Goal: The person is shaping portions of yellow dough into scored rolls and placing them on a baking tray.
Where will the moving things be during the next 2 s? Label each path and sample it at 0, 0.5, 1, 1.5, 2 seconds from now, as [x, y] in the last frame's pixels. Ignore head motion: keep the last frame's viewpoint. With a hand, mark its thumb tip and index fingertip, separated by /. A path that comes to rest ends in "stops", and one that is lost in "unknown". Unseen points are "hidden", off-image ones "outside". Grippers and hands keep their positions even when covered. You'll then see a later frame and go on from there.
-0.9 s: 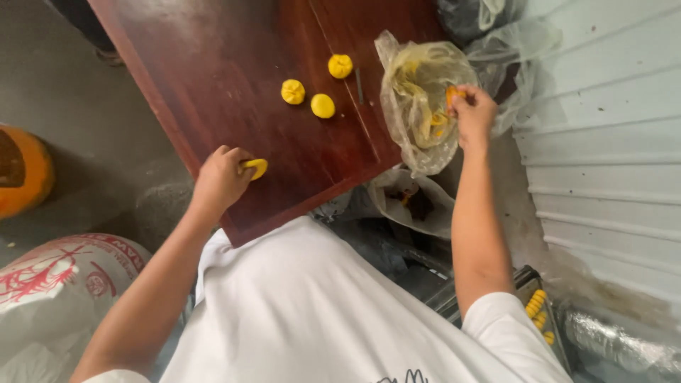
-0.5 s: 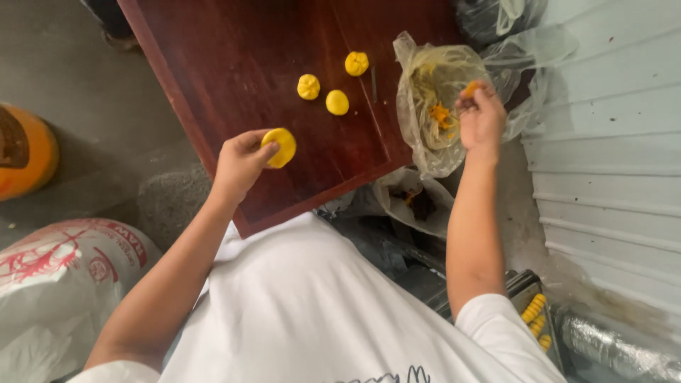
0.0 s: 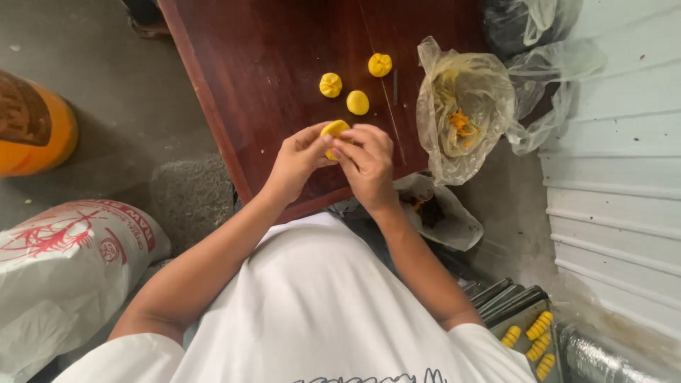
yellow dough piece: [334, 138] [334, 144] [324, 161] [319, 161] [317, 164]
left hand: [326, 134]/[337, 125] [328, 151]/[330, 127] [314, 162]/[323, 147] [315, 169]/[318, 152] [287, 150]/[287, 132]
right hand: [338, 148]/[341, 140] [337, 166]/[341, 139] [331, 171]/[338, 146] [327, 168]/[330, 155] [315, 176]/[316, 153]

